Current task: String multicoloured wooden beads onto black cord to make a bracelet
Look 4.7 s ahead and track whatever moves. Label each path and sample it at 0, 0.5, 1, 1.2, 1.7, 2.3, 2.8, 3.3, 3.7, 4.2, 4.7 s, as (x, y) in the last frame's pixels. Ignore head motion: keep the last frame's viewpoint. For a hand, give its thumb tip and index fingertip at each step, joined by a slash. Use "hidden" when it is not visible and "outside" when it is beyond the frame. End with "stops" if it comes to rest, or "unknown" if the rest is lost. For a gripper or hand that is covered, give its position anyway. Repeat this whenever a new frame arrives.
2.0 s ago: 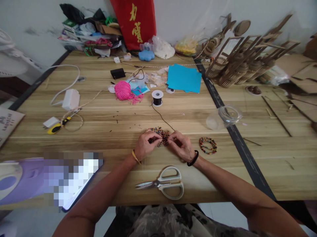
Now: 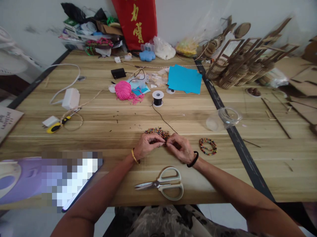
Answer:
left hand: (164, 144)/(164, 143) (165, 144)/(165, 143) (165, 144)/(165, 144) (165, 144)/(165, 144) (165, 145)/(165, 144) (165, 144)/(164, 143) (164, 144)/(164, 143) (164, 144)/(164, 144) (164, 142)/(164, 145) (165, 143)/(162, 150) (163, 144)/(162, 148)

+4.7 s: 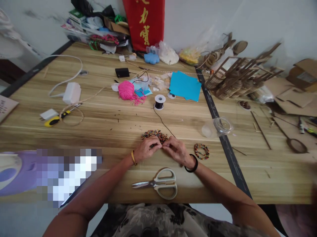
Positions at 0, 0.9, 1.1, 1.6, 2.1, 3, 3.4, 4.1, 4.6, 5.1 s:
black cord strung with beads: (172, 134) (168, 132) (169, 133) (170, 135) (174, 138) (178, 150) (177, 150) (179, 157) (181, 161) (172, 130)
left hand: (163, 146)/(161, 150) (161, 145)/(160, 148) (161, 145)/(160, 147) (162, 145)/(160, 148) (159, 143)/(157, 146) (158, 144)/(156, 147) (160, 146)/(158, 149) (160, 142)/(159, 145) (159, 139)/(159, 142) (161, 138)/(160, 142)
right hand: (164, 148)/(163, 148) (162, 146)/(161, 142) (161, 145)/(162, 145) (164, 150)/(164, 145) (170, 151)/(170, 151) (182, 152)/(182, 153) (180, 149)/(180, 147) (160, 145)/(161, 144) (162, 140)/(161, 141) (164, 140)/(162, 141)

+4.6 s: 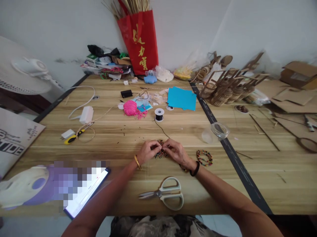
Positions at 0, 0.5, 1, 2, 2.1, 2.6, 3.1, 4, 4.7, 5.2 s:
black cord strung with beads: (183, 168) (172, 139) (183, 166) stops

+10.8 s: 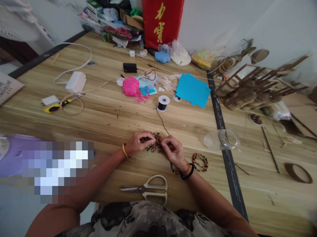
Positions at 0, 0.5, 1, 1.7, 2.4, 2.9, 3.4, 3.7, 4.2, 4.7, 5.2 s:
black cord strung with beads: (173, 169) (174, 168) (172, 168) (172, 165) (173, 166) (173, 167) (173, 167) (173, 167) (173, 167) (172, 163) (172, 162)
left hand: (155, 141)/(155, 142) (154, 141)/(154, 142) (153, 138)/(153, 140) (152, 137)/(152, 139) (154, 139)/(153, 140) (156, 142)/(155, 143) (155, 142)/(154, 143) (155, 144)/(153, 145) (154, 150)/(153, 150) (153, 151)/(154, 152) (156, 148)/(154, 149)
right hand: (162, 143)/(162, 145) (162, 143)/(161, 145) (160, 143)/(160, 145) (160, 143)/(159, 145) (163, 142)/(163, 144) (162, 143)/(162, 145) (161, 144)/(161, 145) (161, 143)/(161, 145) (162, 142)/(162, 143) (168, 139)/(168, 140) (169, 139)/(169, 140)

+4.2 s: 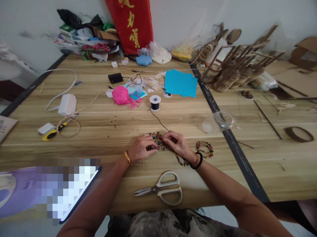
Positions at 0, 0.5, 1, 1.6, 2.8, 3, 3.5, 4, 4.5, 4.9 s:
left hand: (158, 150)/(157, 150) (158, 151)/(158, 152) (159, 147)/(158, 149) (158, 150)/(158, 151) (158, 146)/(157, 147) (157, 145)/(158, 145) stops
right hand: (163, 140)/(164, 141) (168, 136)/(169, 137) (168, 135)/(169, 137) (163, 142)/(164, 143) (162, 142)/(164, 144) stops

